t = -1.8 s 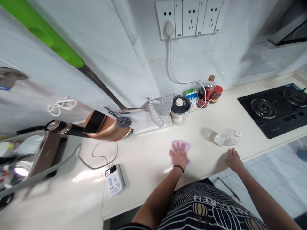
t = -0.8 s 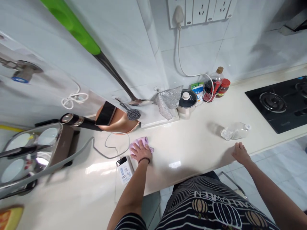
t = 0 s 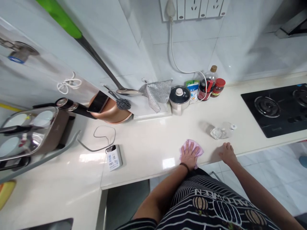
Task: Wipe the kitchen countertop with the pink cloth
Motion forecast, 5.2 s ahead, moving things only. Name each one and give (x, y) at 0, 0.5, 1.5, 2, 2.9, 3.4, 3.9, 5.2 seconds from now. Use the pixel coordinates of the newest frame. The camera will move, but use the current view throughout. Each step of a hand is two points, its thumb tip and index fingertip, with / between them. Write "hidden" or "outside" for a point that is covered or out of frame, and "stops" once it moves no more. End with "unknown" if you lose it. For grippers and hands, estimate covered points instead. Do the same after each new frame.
pink cloth: (191, 151) (163, 152) (138, 161) (156, 157) (165, 133) (197, 141) (190, 115) (174, 132)
clear plastic bottle: (223, 131) (223, 131) (191, 148) (203, 141) (221, 136) stops
left hand: (198, 158)/(197, 148) (168, 154)/(165, 145) (144, 160)/(137, 155) (161, 159)/(158, 151) (170, 135)/(168, 129) (199, 147)/(203, 138) (195, 118)/(194, 112) (178, 134)/(178, 127)
right hand: (220, 152)/(224, 144) (220, 152)/(223, 144) (193, 153)/(185, 142) (202, 147)/(204, 134) (221, 157)/(226, 148) stops

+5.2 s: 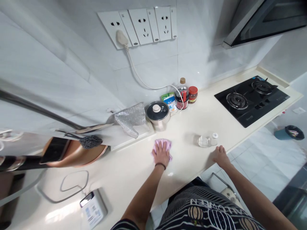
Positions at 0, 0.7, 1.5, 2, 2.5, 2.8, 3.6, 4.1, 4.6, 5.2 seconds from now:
pink cloth: (163, 149) (152, 146) (156, 175) (142, 150) (145, 197) (138, 165) (146, 152) (142, 181) (160, 185) (158, 178)
left hand: (168, 151)/(165, 143) (164, 156)/(160, 151) (161, 180)/(159, 169) (148, 150)/(143, 144) (151, 198)/(148, 187) (141, 166)/(140, 158) (150, 153)/(145, 148) (147, 185)/(145, 173) (164, 189)/(160, 178) (160, 185)/(162, 173)

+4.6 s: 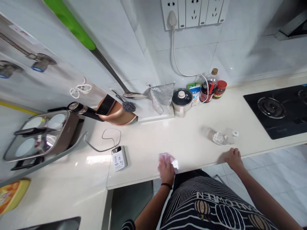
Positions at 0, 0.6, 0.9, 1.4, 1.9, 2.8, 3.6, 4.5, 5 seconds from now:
pink cloth: (167, 162) (167, 155) (142, 157) (190, 153) (144, 150) (146, 154) (195, 150) (207, 160) (203, 162)
clear plastic bottle: (224, 137) (224, 137) (224, 137) (224, 137) (226, 137) (190, 154) hidden (227, 136) (227, 136)
left hand: (170, 166)/(169, 157) (168, 162)/(172, 153) (146, 157)/(143, 150) (188, 161)/(195, 152) (147, 153)/(147, 145) (150, 156)/(148, 147) (193, 155)/(201, 150) (206, 171)/(216, 167) (202, 172)/(211, 168)

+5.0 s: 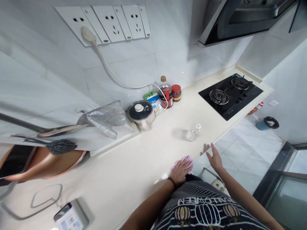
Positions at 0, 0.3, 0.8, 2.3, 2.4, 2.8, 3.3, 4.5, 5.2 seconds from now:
pink cloth: (184, 165) (153, 191) (156, 174) (149, 150) (132, 156) (102, 190) (169, 160) (101, 186) (154, 170)
left hand: (186, 176)/(192, 168) (151, 203)/(161, 193) (163, 179)/(164, 168) (154, 153)/(154, 145) (136, 156)/(135, 149) (108, 184)/(99, 181) (174, 164)/(176, 155) (106, 180)/(101, 175) (159, 177)/(157, 164)
right hand: (207, 152)/(210, 144) (200, 151)/(203, 143) (200, 155)/(201, 146) stops

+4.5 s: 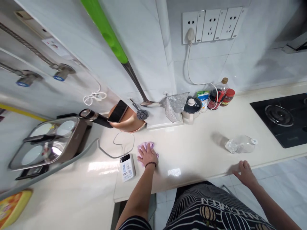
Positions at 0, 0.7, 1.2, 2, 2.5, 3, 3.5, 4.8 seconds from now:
pink cloth: (147, 151) (186, 161) (152, 177) (153, 144) (200, 136) (207, 120) (209, 159) (215, 151)
left hand: (151, 149)/(148, 144) (189, 168)/(190, 156) (159, 174)/(150, 170) (159, 143)/(155, 137) (202, 139)/(206, 132) (211, 125)/(213, 118) (210, 163)/(218, 158) (139, 165)/(117, 169)

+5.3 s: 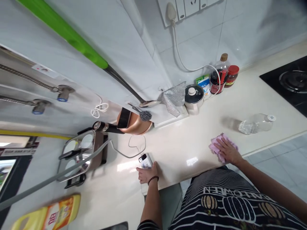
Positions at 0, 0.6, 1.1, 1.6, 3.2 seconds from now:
pink cloth: (223, 148) (226, 149) (222, 141) (269, 134) (267, 126)
white power bank with cable: (145, 164) (146, 162) (173, 144) (183, 139) (188, 139)
left hand: (153, 161)/(136, 168) (152, 161)/(137, 166) (177, 147)/(163, 143) (187, 141)/(173, 138) (247, 130)/(236, 118)
right hand: (220, 151)/(214, 144) (223, 151)/(217, 144) (219, 144)/(215, 137) (267, 134)/(262, 127) (268, 128)/(266, 121)

